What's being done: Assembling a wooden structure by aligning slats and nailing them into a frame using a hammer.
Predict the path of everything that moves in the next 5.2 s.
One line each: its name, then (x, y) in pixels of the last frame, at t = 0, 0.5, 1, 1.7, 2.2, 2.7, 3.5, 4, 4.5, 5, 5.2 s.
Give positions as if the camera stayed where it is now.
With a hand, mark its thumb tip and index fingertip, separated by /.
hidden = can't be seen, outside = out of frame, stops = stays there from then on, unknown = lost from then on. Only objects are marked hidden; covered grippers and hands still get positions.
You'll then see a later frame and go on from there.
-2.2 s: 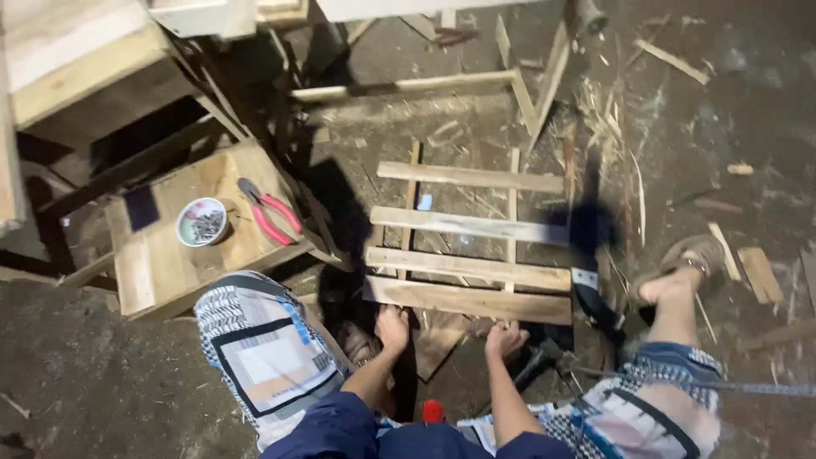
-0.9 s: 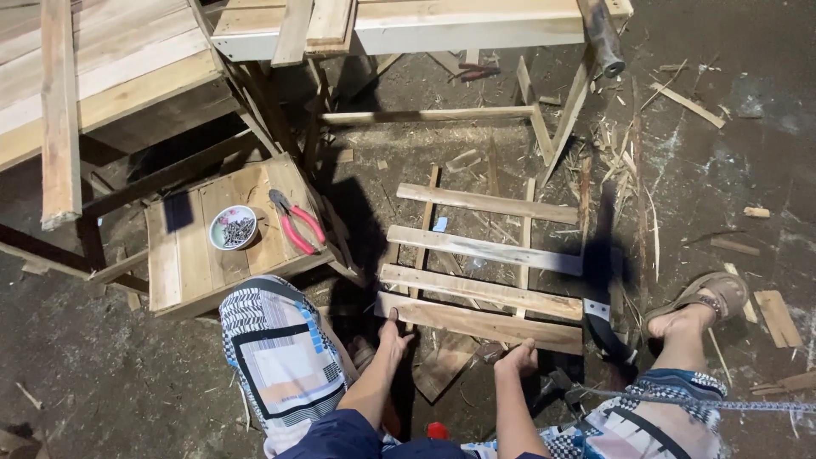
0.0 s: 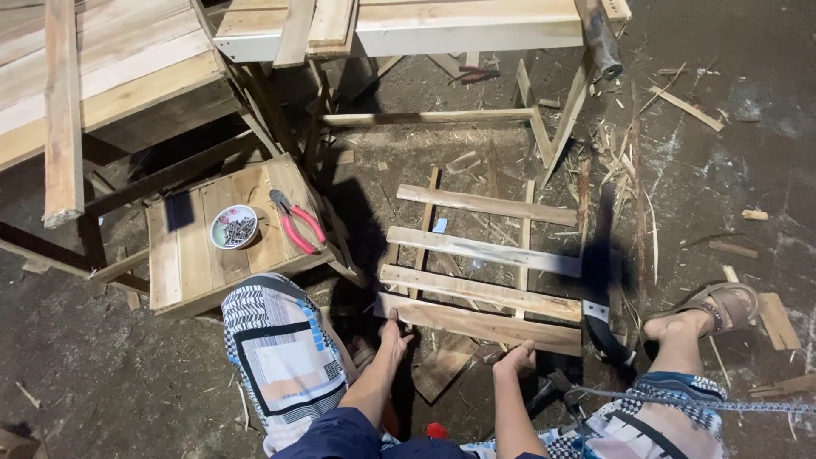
claw hammer: (546, 394) (546, 394) (546, 394) (538, 389) (535, 387) (523, 386) (523, 336) (492, 318) (463, 297) (442, 294) (431, 301)
left hand: (391, 306)/(396, 314) (390, 306)/(396, 315) (391, 305)/(400, 313) (401, 303)/(403, 309) (404, 303)/(405, 309) (404, 305)/(405, 312) (408, 302)/(405, 312) (412, 301)/(407, 311) (412, 301)/(409, 308) (403, 298)/(390, 302) (394, 300)/(367, 286)
right hand: (533, 343)/(522, 341) (533, 342)/(524, 339) (532, 344)/(524, 340) (543, 373)/(545, 371) (541, 380)/(558, 384) (561, 376)/(564, 383) (532, 309)/(541, 322) (492, 303)/(504, 310) (460, 286)/(470, 289) (444, 283)/(453, 294) (426, 294)/(437, 303)

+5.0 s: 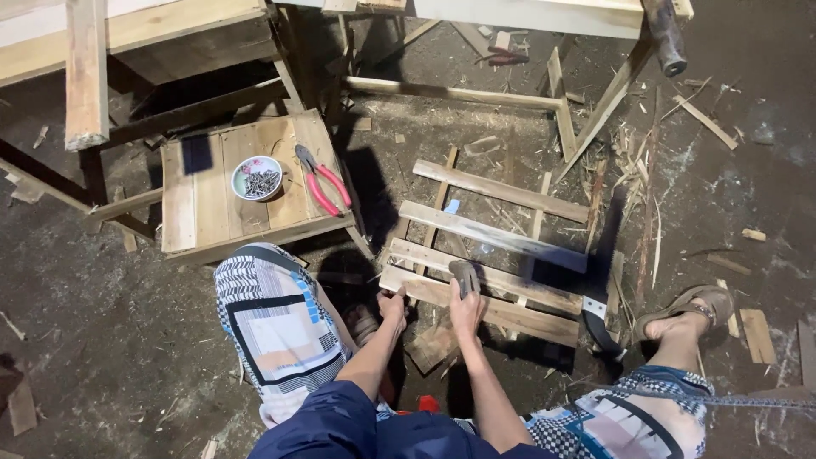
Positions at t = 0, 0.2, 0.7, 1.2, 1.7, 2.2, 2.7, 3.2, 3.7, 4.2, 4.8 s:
claw hammer: (464, 289) (451, 294) (451, 305) (460, 304) (545, 305) (558, 327) (533, 322) (528, 310) (473, 275) (435, 259) (455, 255)
wooden slat: (479, 306) (480, 304) (481, 302) (479, 300) (483, 290) (487, 292) (482, 290) (484, 286) (479, 284) (478, 282) (477, 277)
left hand: (402, 284)/(388, 286) (395, 286)/(370, 268) (415, 287)/(410, 265) (421, 297)/(424, 268) (421, 279)/(433, 265) (420, 279)/(430, 269) (418, 285)/(430, 268) (419, 290)/(429, 263) (390, 268)/(379, 261) (387, 271)/(386, 270) (409, 257)/(393, 232)
right hand: (451, 275)/(457, 287) (431, 284)/(440, 294) (439, 295)/(448, 304) (448, 294)/(456, 300) (536, 291)/(544, 299) (552, 308)/(554, 318) (529, 306)/(532, 315) (517, 299)/(518, 305) (471, 268)/(464, 279) (434, 263)/(433, 269) (456, 260)/(449, 262)

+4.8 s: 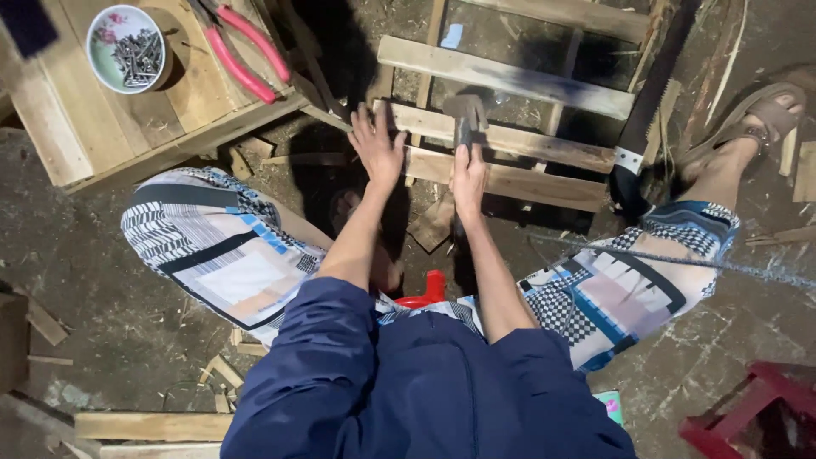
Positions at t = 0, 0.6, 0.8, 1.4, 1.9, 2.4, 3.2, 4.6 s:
claw hammer: (464, 143) (455, 148) (445, 144) (457, 148) (478, 167) (480, 135) (454, 105) (461, 165)
left hand: (405, 136)/(382, 106) (385, 115)/(383, 111) (386, 113)/(380, 112) (389, 106)/(373, 91) (388, 50)/(367, 49) (385, 82)/(374, 63) (399, 113)/(387, 81) (380, 131)/(386, 142)
right hand: (464, 145)/(455, 147) (455, 155)/(448, 162) (444, 151)/(445, 155) (445, 150)/(451, 142) (472, 189)/(477, 188) (479, 163)/(476, 171) (455, 130)/(457, 134) (468, 196)/(471, 196)

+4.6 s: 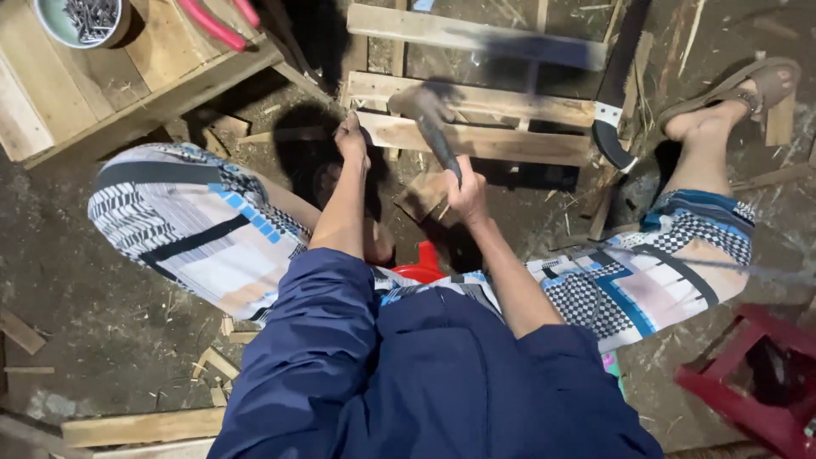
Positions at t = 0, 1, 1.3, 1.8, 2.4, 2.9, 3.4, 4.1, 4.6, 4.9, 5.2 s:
claw hammer: (436, 138) (566, 143) (578, 136) (555, 136) (540, 151) (525, 172) (522, 182) stops
wooden slat: (473, 140) (487, 139) (487, 157) (486, 164) (480, 169) (479, 170) (477, 169) (476, 165) stops
left hand: (351, 112)/(357, 122) (427, 145)/(424, 113) (435, 158)/(430, 126) (440, 161)/(436, 130) (439, 161)/(434, 131) (439, 162)/(435, 131) (438, 162)/(433, 133) (433, 160)/(432, 133) (420, 153)/(414, 124) (440, 173)/(437, 141) (445, 177)/(442, 149)
right hand: (446, 169)/(450, 169) (536, 165)/(556, 177) (544, 155)/(548, 164) (526, 158)/(531, 168) (513, 175)/(518, 187) (502, 190)/(503, 198) (498, 196)/(499, 201) (495, 187)/(497, 196) (494, 186)/(497, 196) (495, 186)/(497, 196) (495, 183)/(498, 189)

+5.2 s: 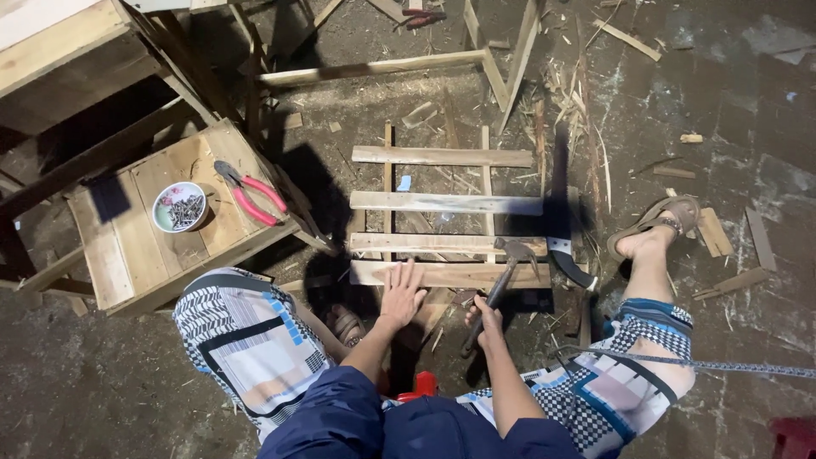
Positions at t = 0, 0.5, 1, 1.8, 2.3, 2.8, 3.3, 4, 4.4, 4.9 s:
claw hammer: (497, 289) (494, 263) (429, 264) (407, 277) (491, 250) (504, 258) (478, 255) (492, 270) stops
small bowl of nails: (180, 207) (180, 207) (180, 207) (180, 207) (180, 207) (180, 207) (180, 207) (180, 207) (182, 198) (154, 197)
left hand: (427, 291)/(422, 268) (401, 281)/(387, 258) (362, 265)/(348, 258) (355, 264)/(350, 267) (374, 254)/(359, 236) (377, 256)/(364, 236) (393, 228)/(382, 207) (243, 166)/(226, 145) (164, 206)/(157, 198) (134, 187)/(127, 192)
right hand: (475, 293)/(479, 299) (475, 285)/(481, 290) (433, 294)/(443, 292) (432, 305)/(433, 294) (487, 283)/(494, 284) (489, 287)/(493, 290) (465, 284)/(469, 285) stops

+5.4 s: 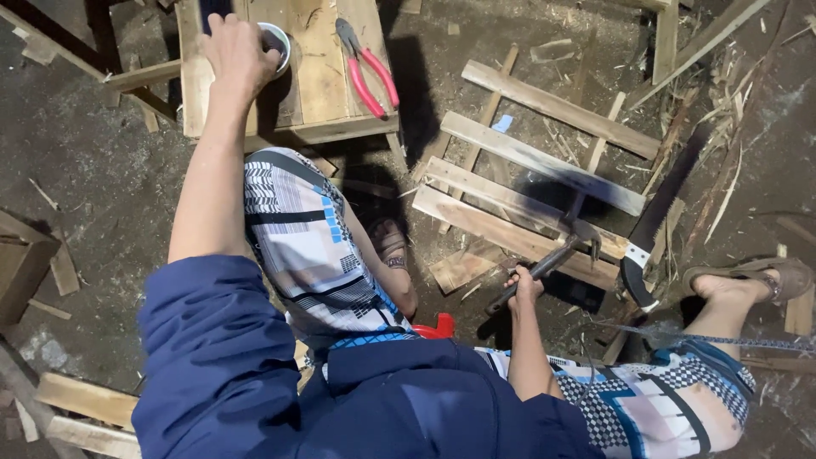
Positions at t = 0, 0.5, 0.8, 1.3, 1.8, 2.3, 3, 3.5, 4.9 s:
left hand: (266, 54)/(257, 45) (261, 47)/(257, 46) (257, 44)/(260, 33) (258, 52)/(258, 36) (270, 51)/(264, 43) (268, 51)/(264, 50) (269, 50)/(260, 50) (251, 15)/(253, 17) (254, 50)/(264, 40)

